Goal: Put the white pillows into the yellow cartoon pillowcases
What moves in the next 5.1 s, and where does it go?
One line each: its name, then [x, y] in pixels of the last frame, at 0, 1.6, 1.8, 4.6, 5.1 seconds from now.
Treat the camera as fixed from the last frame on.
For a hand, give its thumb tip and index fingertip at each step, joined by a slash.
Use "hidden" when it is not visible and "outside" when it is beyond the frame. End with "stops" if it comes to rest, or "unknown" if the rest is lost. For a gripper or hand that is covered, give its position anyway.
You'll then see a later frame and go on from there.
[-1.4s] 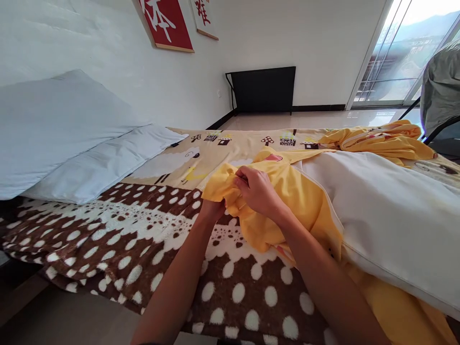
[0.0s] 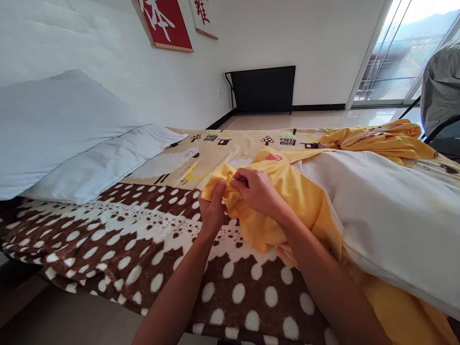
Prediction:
yellow cartoon pillowcase: [295, 201] [255, 201] [290, 214] [264, 223] [277, 224]
white pillow: [385, 220] [375, 207] hidden [355, 204] [375, 214]
left hand: [223, 182]/[226, 181] [186, 127]/[188, 126] unknown
right hand: [233, 183]/[235, 189] [294, 266]/[285, 251] [365, 225]/[346, 219] [343, 301]/[339, 288] [346, 230]/[327, 216]

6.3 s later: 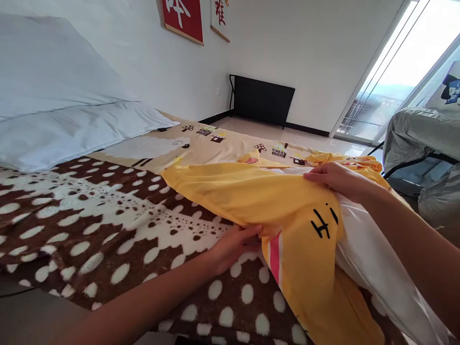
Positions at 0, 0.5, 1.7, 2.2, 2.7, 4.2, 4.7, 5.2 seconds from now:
yellow cartoon pillowcase: [280, 209] [269, 210] [260, 216] [250, 210] [292, 124] [278, 146] [282, 179] [274, 177]
white pillow: [367, 244] [367, 244] [367, 244] [326, 232] [347, 188] [376, 194] [426, 212] [422, 212]
left hand: [261, 228]/[264, 224] [282, 245]/[281, 250] [249, 238]/[248, 252] [250, 234]/[251, 249] [289, 227]/[280, 239] [230, 130]/[227, 134] [216, 141]/[234, 146] [237, 150]/[248, 142]
right hand: [302, 178]/[308, 186] [293, 189]/[299, 192] [303, 167]/[308, 155] [304, 165]/[305, 167] [365, 155]/[366, 145] [309, 154]/[317, 135] [299, 166]/[293, 150] [303, 163]/[301, 158]

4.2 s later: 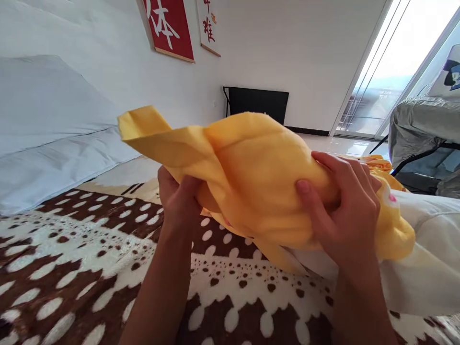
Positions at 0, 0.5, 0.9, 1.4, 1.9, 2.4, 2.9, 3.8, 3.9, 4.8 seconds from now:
yellow cartoon pillowcase: [266, 177] [270, 234] [258, 233] [245, 254] [291, 202] [268, 240] [275, 237] [279, 221] [281, 216] [269, 264]
white pillow: [417, 259] hidden hidden outside outside hidden hidden hidden outside hidden
left hand: [202, 165]/[203, 166] [164, 202]/[199, 194] [197, 207]/[217, 189] [184, 247]/[194, 252] unknown
right hand: [307, 184]/[314, 157] [294, 204]/[285, 184] [300, 201]/[295, 197] [275, 234]/[262, 224] [249, 264]/[236, 269] [294, 211]/[284, 214] [297, 198]/[286, 189] [442, 188]/[425, 204] [417, 194]/[415, 185] [303, 226]/[285, 207]

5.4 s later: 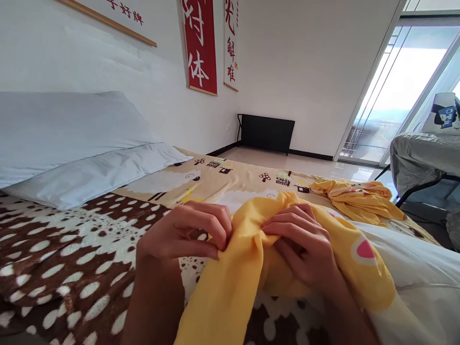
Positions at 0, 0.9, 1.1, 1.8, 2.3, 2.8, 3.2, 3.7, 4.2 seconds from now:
yellow cartoon pillowcase: [270, 240] [271, 254] [271, 240] [296, 232] [322, 232] [324, 233] [326, 238] [325, 230] [331, 223]
white pillow: [420, 278] [408, 277] [407, 279] [417, 278] [417, 277] [418, 286] [422, 287] [431, 291] [428, 289]
left hand: [216, 266]/[226, 258] [250, 220]/[249, 223] [246, 197]/[243, 199] [238, 200]/[233, 202] [254, 202]/[239, 204] [259, 219]/[261, 220] [255, 223]/[253, 231] [258, 202]/[256, 207] [259, 216]/[263, 210]
right hand: [276, 235]/[261, 238] [272, 237]/[266, 243] [290, 210]/[288, 211] [331, 201]/[330, 201] [265, 236]/[260, 228] [269, 231]/[267, 222] [267, 239]/[260, 233] [267, 248]/[269, 261] [283, 225]/[278, 223]

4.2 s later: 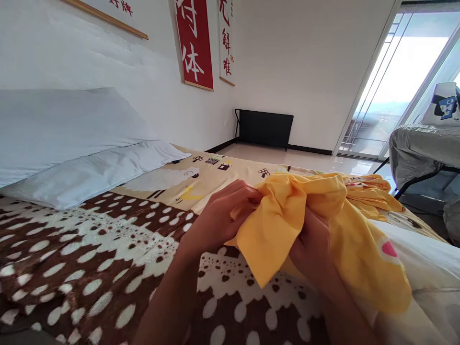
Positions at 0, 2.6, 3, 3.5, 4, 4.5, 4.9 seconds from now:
yellow cartoon pillowcase: [331, 216] [266, 255] [252, 263] [237, 286] [247, 252] [246, 259] [247, 264]
white pillow: [428, 278] [412, 279] [395, 293] hidden [375, 289] [370, 282] [370, 279]
left hand: [258, 211]/[262, 205] [195, 172]/[204, 186] [188, 202]/[196, 211] [161, 209]/[174, 221] [181, 178]/[190, 188] [215, 194]/[205, 190] [214, 209]/[210, 209]
right hand: [282, 220]/[277, 217] [222, 187]/[222, 187] [231, 198]/[237, 203] [173, 217]/[202, 227] [217, 187]/[243, 200] [217, 183]/[238, 205] [208, 190]/[222, 199]

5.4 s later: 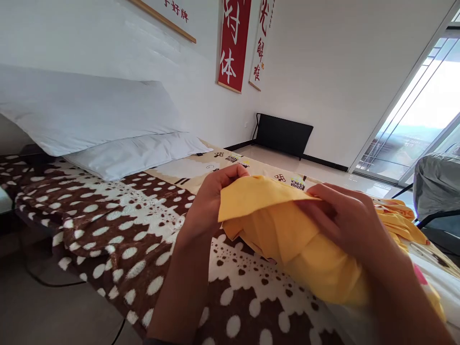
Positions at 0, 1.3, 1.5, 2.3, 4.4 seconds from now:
yellow cartoon pillowcase: [305, 244] [333, 194] [314, 198] [294, 202] [263, 254]
white pillow: [438, 283] outside outside [380, 341] [375, 253]
left hand: [263, 200]/[247, 191] [277, 71]/[250, 83] [261, 95]/[241, 97] [248, 107]/[237, 106] [260, 184]/[254, 189]
right hand: [304, 202]/[312, 211] [450, 201]/[419, 198] [395, 213]/[377, 199] [389, 296]/[375, 279] [310, 245]/[308, 244]

